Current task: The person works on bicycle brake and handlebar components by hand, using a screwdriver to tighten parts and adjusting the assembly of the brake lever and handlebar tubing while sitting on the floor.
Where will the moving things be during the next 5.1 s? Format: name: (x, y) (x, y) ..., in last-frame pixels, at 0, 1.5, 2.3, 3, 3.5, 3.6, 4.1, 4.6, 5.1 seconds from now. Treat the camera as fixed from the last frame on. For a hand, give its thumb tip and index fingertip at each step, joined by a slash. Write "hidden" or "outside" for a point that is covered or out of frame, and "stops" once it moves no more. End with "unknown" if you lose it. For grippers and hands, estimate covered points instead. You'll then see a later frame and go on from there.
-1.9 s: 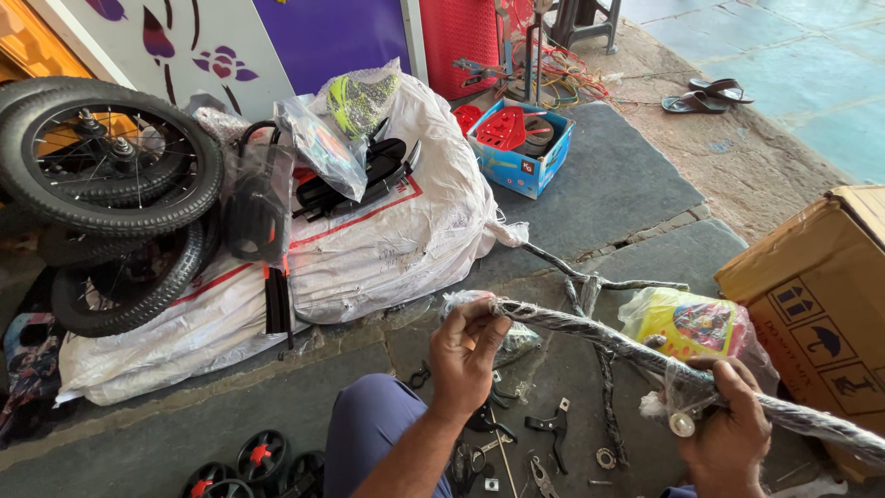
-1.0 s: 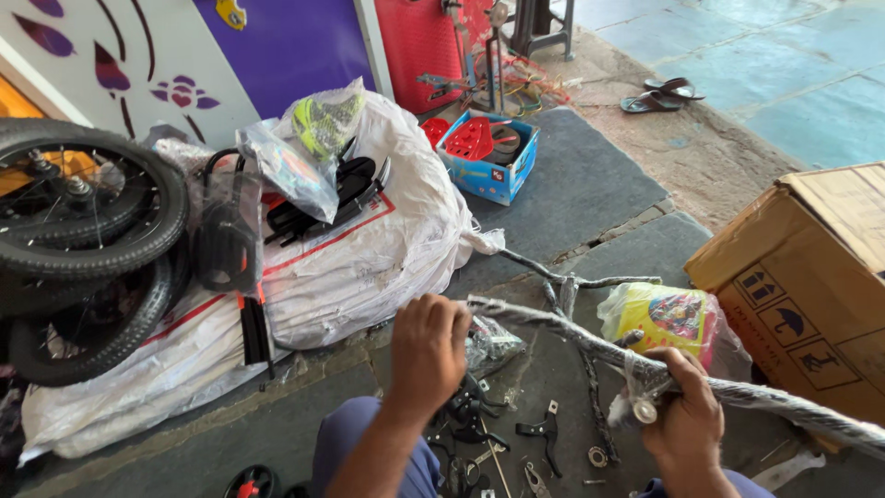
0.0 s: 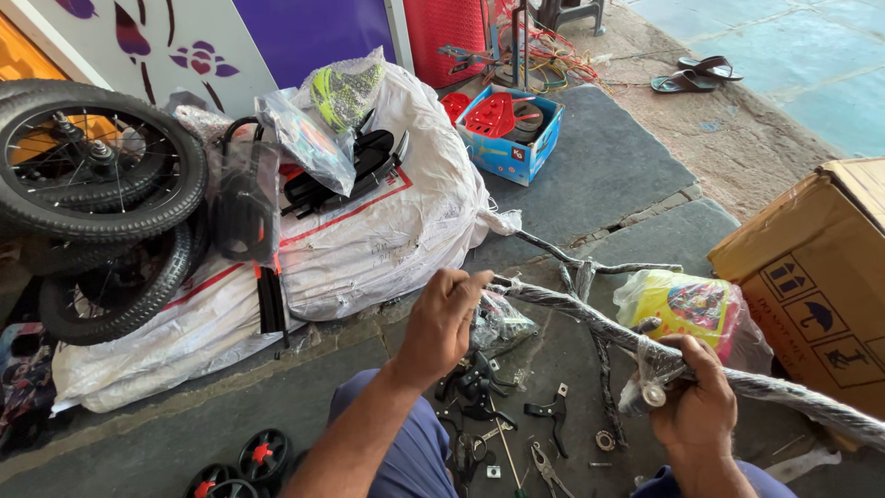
black handlebar with stem, wrapped in plastic: (661, 354) (644, 371) (616, 363) (604, 367) (600, 350) (603, 341) (596, 355) (567, 390) (593, 329)
left hand: (477, 295)/(486, 271) (509, 324)/(503, 346) (510, 329)/(521, 336) (514, 326)/(502, 344) (567, 376)/(575, 394) (605, 402)/(595, 426) (505, 358)/(491, 379) (579, 354)/(574, 341) (619, 350)/(585, 319)
right hand: (694, 343)/(666, 343) (675, 359)/(654, 361) (641, 345)/(623, 350) (613, 358)/(607, 360) (602, 344)/(606, 350) (613, 335)/(615, 343) (611, 335)/(603, 346) (545, 403)/(547, 396) (555, 380)/(557, 375)

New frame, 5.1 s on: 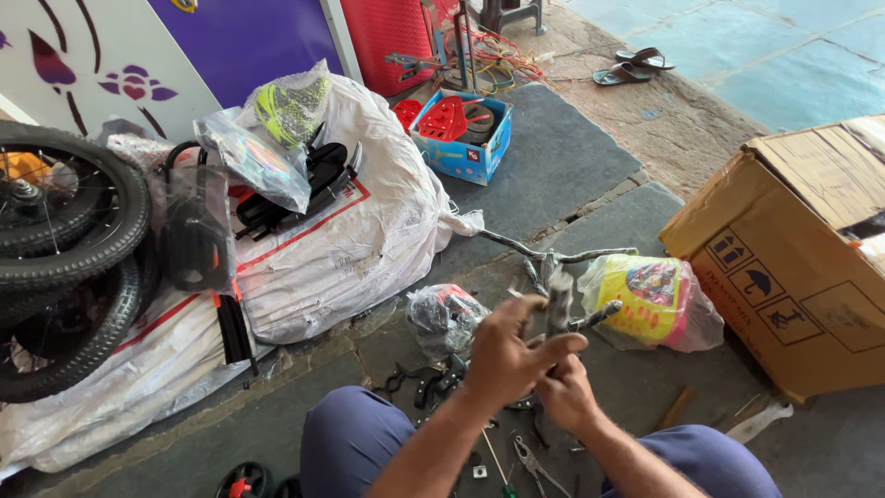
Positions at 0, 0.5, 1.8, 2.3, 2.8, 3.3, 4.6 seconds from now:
black handlebar with stem, wrapped in plastic: (556, 321) (541, 353) (553, 359) (547, 387) (534, 387) (552, 376) (555, 407)
scrap of clear plastic wrap: hidden hidden (476, 327) (456, 344) (501, 340) (481, 346) (452, 343)
left hand: (576, 338)/(544, 313) (525, 308)/(526, 304) (462, 320)/(444, 342) (454, 298)/(453, 311) (509, 318)/(502, 335) (493, 355)/(490, 346) (446, 346)/(456, 363)
right hand: (528, 375)/(529, 370) (512, 375)/(520, 384) (526, 356)/(548, 360) (518, 391)/(526, 381) (518, 397)/(518, 377) (527, 377)/(533, 351) (500, 380)/(510, 374)

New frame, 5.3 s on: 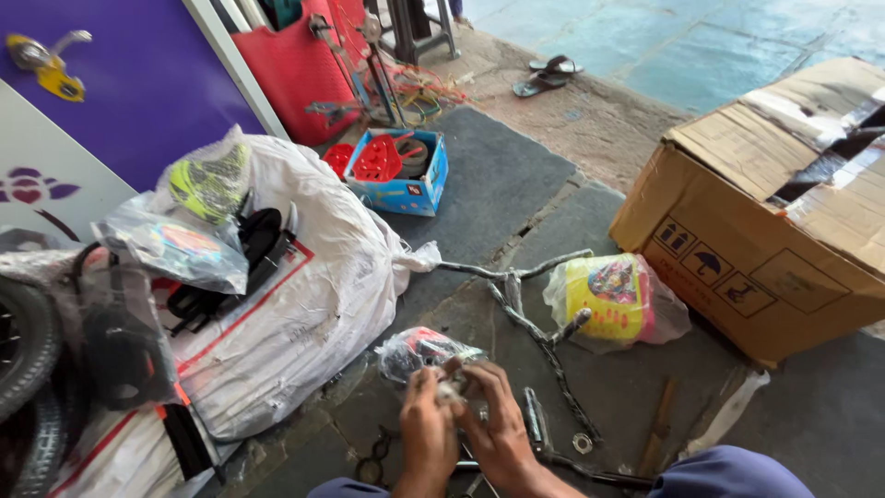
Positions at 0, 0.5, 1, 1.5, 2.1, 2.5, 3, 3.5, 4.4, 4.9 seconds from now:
black handlebar with stem, wrapped in plastic: (546, 454) (546, 454) (546, 454) (546, 454) (546, 454) (546, 454) (546, 454) (518, 458) outside outside
scrap of clear plastic wrap: (449, 394) (462, 426) (475, 459) outside outside outside hidden hidden hidden hidden
left hand: (424, 376)/(441, 378) (488, 401)/(485, 384) (454, 448)/(491, 451) outside outside outside unknown
right hand: (459, 402)/(464, 372) (489, 363)/(470, 372) (486, 474)/(478, 448) outside outside (528, 487)/(531, 463) (547, 497)/(554, 478) (553, 490)/(550, 465) (573, 478)/(564, 461) (604, 463)/(585, 461)

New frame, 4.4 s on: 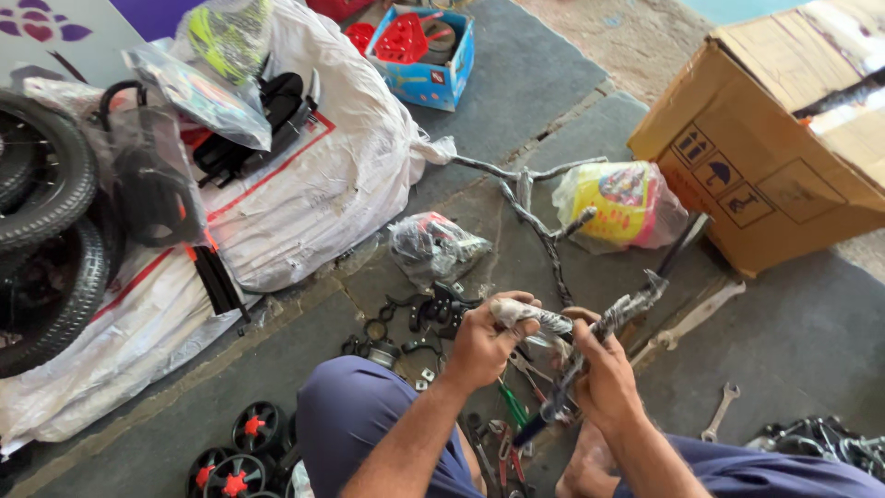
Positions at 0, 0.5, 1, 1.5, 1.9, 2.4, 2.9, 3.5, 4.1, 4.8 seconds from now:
black handlebar with stem, wrapped in plastic: (585, 346) (601, 350) (602, 350) (610, 339) (605, 352) (609, 352) (607, 353) (595, 352) (611, 353) (608, 347)
left hand: (533, 321)/(528, 297) (519, 320)/(523, 320) (492, 306)/(491, 316) (516, 311)/(524, 328) (494, 300)/(493, 314) (560, 340)/(564, 339) (524, 320)/(537, 337) (531, 328)/(522, 318) (512, 310)/(512, 317) (529, 332)/(539, 350)
right hand: (577, 326)/(569, 316) (603, 323)/(585, 324) (590, 325)/(583, 321) (591, 326)/(594, 320) (600, 327)/(591, 320) (594, 331)/(593, 323) (586, 334)/(589, 326) (563, 345)/(571, 330) (609, 326)/(610, 316) (597, 325)/(590, 317)

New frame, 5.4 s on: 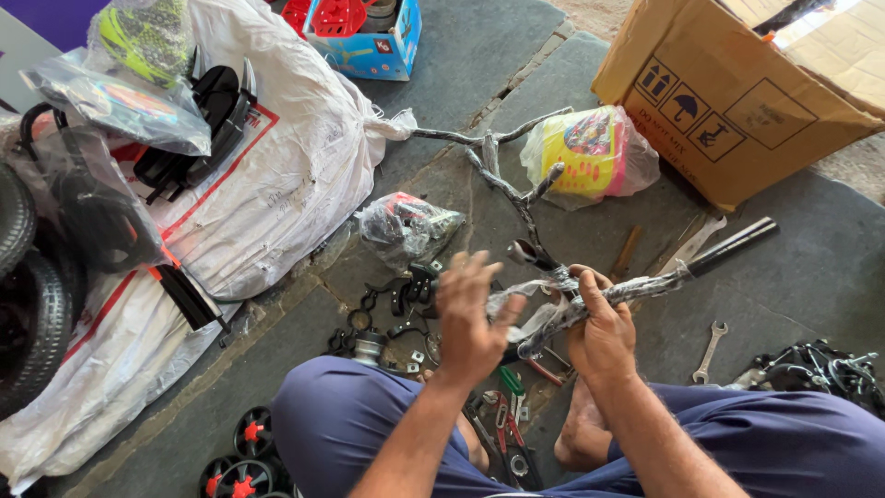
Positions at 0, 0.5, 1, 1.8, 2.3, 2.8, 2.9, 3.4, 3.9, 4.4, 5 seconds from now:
black handlebar with stem, wrapped in plastic: (578, 308) (569, 321) (565, 327) (572, 311) (573, 329) (580, 310) (580, 319) (582, 307) (577, 318) (571, 334) (580, 323)
left hand: (516, 298)/(492, 266) (521, 304)/(529, 310) (483, 274)/(484, 278) (515, 345)/(507, 340) (504, 297)/(505, 298) (520, 329)/(515, 331) (510, 295)/(508, 294) (518, 324)/(520, 323) (526, 355)/(525, 344) (503, 300)/(512, 304) (516, 343)/(518, 321)
right hand: (590, 277)/(575, 272) (574, 286)/(549, 286) (565, 291)/(544, 294) (573, 279)/(558, 279) (567, 305)/(543, 310) (557, 294)/(549, 293) (559, 304)/(549, 302) (561, 292)/(551, 291) (576, 282)/(563, 290) (572, 301)/(555, 313) (611, 284)/(583, 293)

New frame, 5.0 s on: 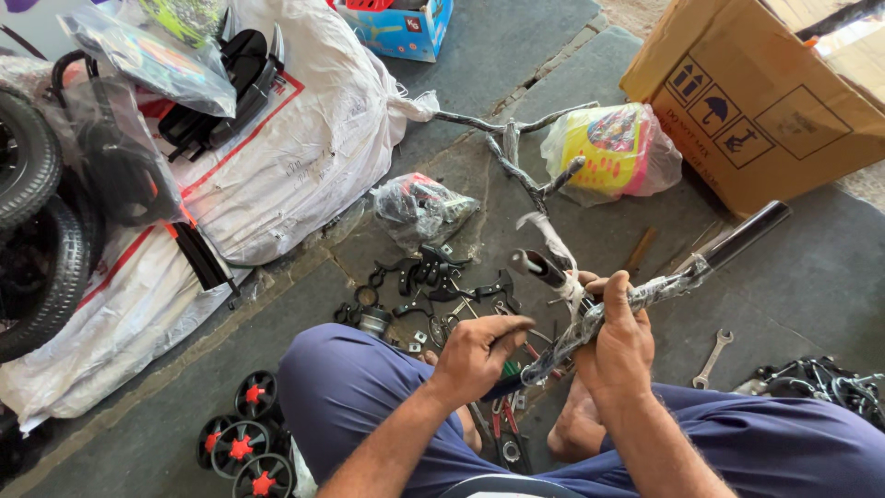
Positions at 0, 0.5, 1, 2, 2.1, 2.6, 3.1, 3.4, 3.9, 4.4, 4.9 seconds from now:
black handlebar with stem, wrapped in plastic: (588, 318) (575, 321) (489, 359) (478, 437) (478, 440) (488, 445) (498, 476) (476, 454) (473, 453) (478, 471) (451, 452)
left hand: (523, 333)/(525, 313) (524, 317)/(531, 299) (451, 337)/(452, 322) (458, 434)/(457, 396) (461, 429)/(462, 399) (476, 437)/(480, 411) (506, 459)/(480, 400) (472, 421)/(473, 383) (449, 399)/(469, 383) (462, 422)/(482, 406) (446, 445)/(458, 408)
right hand: (622, 281)/(593, 289) (596, 289)/(568, 299) (509, 349)/(477, 347) (501, 438)/(501, 426) (502, 452)/(493, 434) (517, 481)/(506, 475) (497, 401)/(509, 390) (510, 457)/(494, 447) (492, 412)/(482, 402) (497, 392)/(472, 379) (438, 405)/(430, 394)

